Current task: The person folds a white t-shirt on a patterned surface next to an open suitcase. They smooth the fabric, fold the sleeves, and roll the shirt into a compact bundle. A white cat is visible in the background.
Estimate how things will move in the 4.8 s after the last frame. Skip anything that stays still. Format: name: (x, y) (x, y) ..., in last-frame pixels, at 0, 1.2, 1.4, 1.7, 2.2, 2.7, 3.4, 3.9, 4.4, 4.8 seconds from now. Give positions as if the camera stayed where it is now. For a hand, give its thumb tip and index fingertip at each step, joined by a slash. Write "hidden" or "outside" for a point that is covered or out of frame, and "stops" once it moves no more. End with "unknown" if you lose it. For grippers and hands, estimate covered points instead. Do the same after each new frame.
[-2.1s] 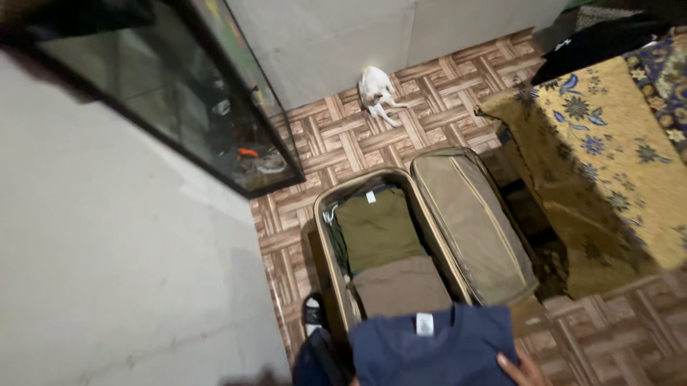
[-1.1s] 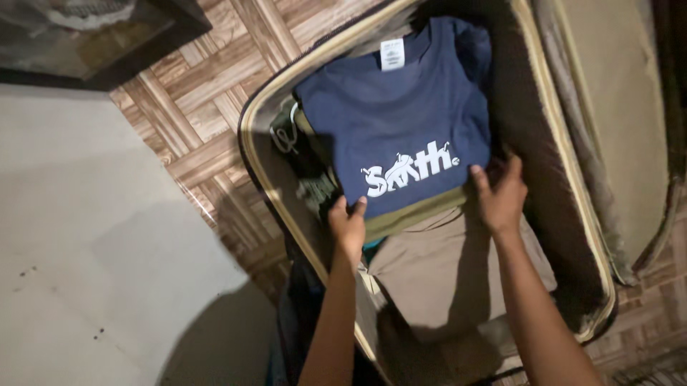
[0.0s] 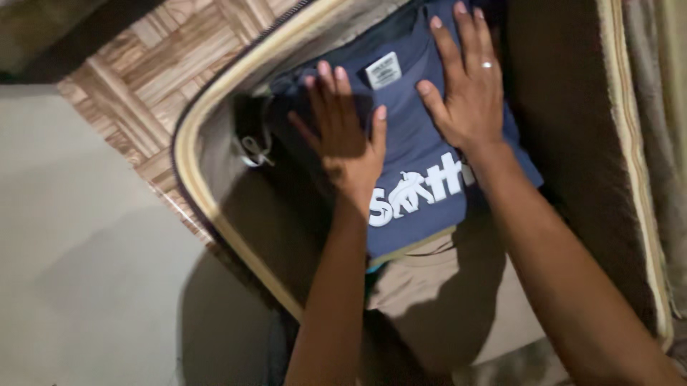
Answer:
left hand: (380, 106)/(333, 71) outside outside unknown
right hand: (411, 83)/(435, 21) outside outside unknown

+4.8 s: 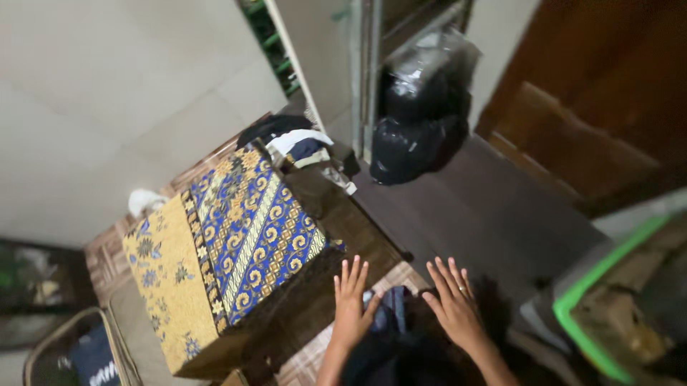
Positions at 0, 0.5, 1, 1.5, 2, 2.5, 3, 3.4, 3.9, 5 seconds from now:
white printed t-shirt: (292, 140) (292, 140) (292, 140) (292, 140) (291, 161) (295, 110) (260, 137) (255, 210) (330, 215) (245, 337)
left hand: (381, 294)/(365, 262) (366, 219)/(346, 198) (315, 192)/(298, 186) (331, 217)/(321, 224) (339, 217)/(328, 230) (327, 204)/(311, 218) (275, 178)/(268, 180) (257, 254)/(245, 229) (340, 242)/(320, 242) outside
right hand: (424, 294)/(431, 262) (397, 213)/(394, 187) (347, 149)/(339, 136) (308, 133)/(302, 128) (310, 147)/(312, 144) (295, 84)/(297, 97) (246, 99)/(255, 104) (268, 162)/(272, 166) (357, 206)/(347, 212) (254, 227)/(242, 231)

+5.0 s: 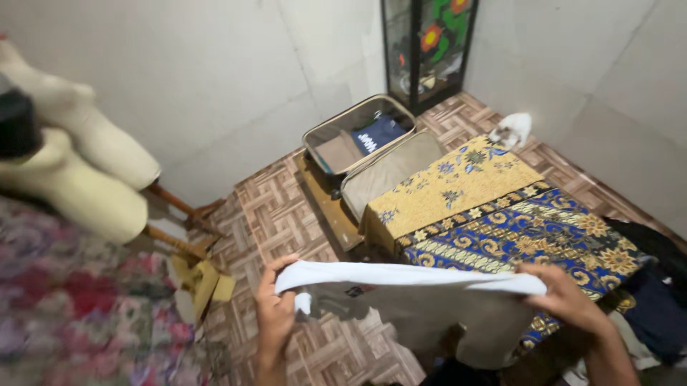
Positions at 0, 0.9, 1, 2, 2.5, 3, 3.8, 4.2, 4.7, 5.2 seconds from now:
white printed t-shirt: (413, 300) (498, 133) (518, 161) (465, 248) (465, 248) (464, 252) (473, 243) (467, 228) (460, 228) (468, 236)
left hand: (290, 287)/(293, 260) (371, 42)/(380, 18) (387, 69)/(391, 53) (350, 238)/(362, 228) (348, 253)/(353, 251) (401, 242)/(409, 232) (387, 232)/(389, 212) (383, 230)/(369, 231) (370, 234)/(368, 236) (345, 254)/(343, 254)
right hand: (520, 303)/(514, 286) (631, 197)/(649, 194) (611, 251)/(627, 227) (494, 369)/(497, 364) (464, 315)/(474, 311) (423, 266)/(442, 256) (524, 353)/(528, 363) (515, 348)/(529, 356) (507, 352)/(508, 356) outside

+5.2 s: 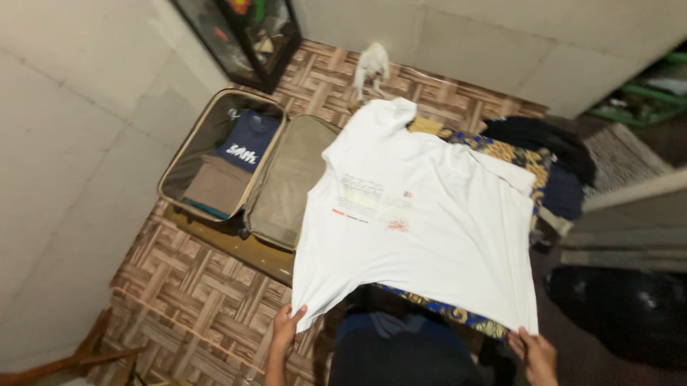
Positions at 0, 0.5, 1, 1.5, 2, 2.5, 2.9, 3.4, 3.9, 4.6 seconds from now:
white printed t-shirt: (416, 214) (418, 207) (426, 182) (422, 182) (431, 171) (443, 155) (437, 112) (437, 112) (437, 112) (420, 156)
left hand: (307, 305)/(304, 302) (295, 233)/(295, 228) (319, 213)/(297, 211) (303, 212)/(296, 203) (317, 196)/(314, 190) (321, 229)/(320, 222) (363, 221)/(349, 197) (362, 215)/(350, 192) (361, 194)/(355, 178) (289, 226)/(290, 228)
right hand: (518, 320)/(515, 324) (533, 280)/(540, 271) (481, 262)/(493, 259) (465, 270)/(482, 257) (464, 261)/(487, 252) (414, 273)/(433, 255) (451, 254)/(467, 234) (369, 247)/(384, 221) (491, 274)/(515, 252) (485, 264)/(511, 254)

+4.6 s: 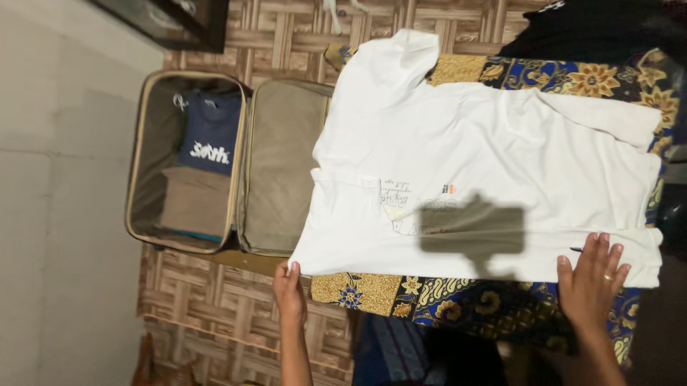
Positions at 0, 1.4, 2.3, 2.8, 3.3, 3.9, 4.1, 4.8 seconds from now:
left hand: (297, 261)/(300, 258) (386, 214)/(369, 190) (388, 219)/(370, 193) (391, 211)/(372, 185) (392, 211)/(376, 185) (393, 211)/(374, 183) (390, 213)/(368, 186) (402, 224)/(381, 196)
right hand: (563, 257)/(598, 235) (616, 231)/(641, 208) (476, 297)/(482, 254) (540, 288)/(566, 243) (499, 268)/(501, 233) (409, 260)/(421, 220) (454, 256)/(466, 218) (432, 271)/(453, 235)

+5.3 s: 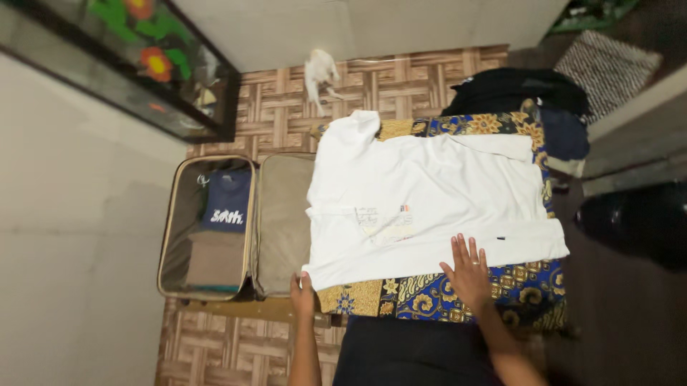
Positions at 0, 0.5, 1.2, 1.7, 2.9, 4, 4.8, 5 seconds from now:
white printed t-shirt: (427, 204) (413, 195) (444, 208) (429, 213) (429, 208) (425, 207) (444, 220) (441, 216)
left hand: (308, 267)/(296, 266) (308, 267)/(301, 265) (322, 278)/(315, 273) (365, 258)/(356, 239) (327, 284)/(319, 282) (317, 285)/(311, 285) (323, 297)/(314, 297) (321, 299)/(310, 291)
right hand: (440, 262)/(453, 235) (531, 230)/(554, 234) (582, 269)/(588, 269) (492, 272)/(507, 250) (424, 303)/(430, 271) (446, 280)/(459, 251) (335, 266)/(329, 238) (329, 257)/(326, 227)

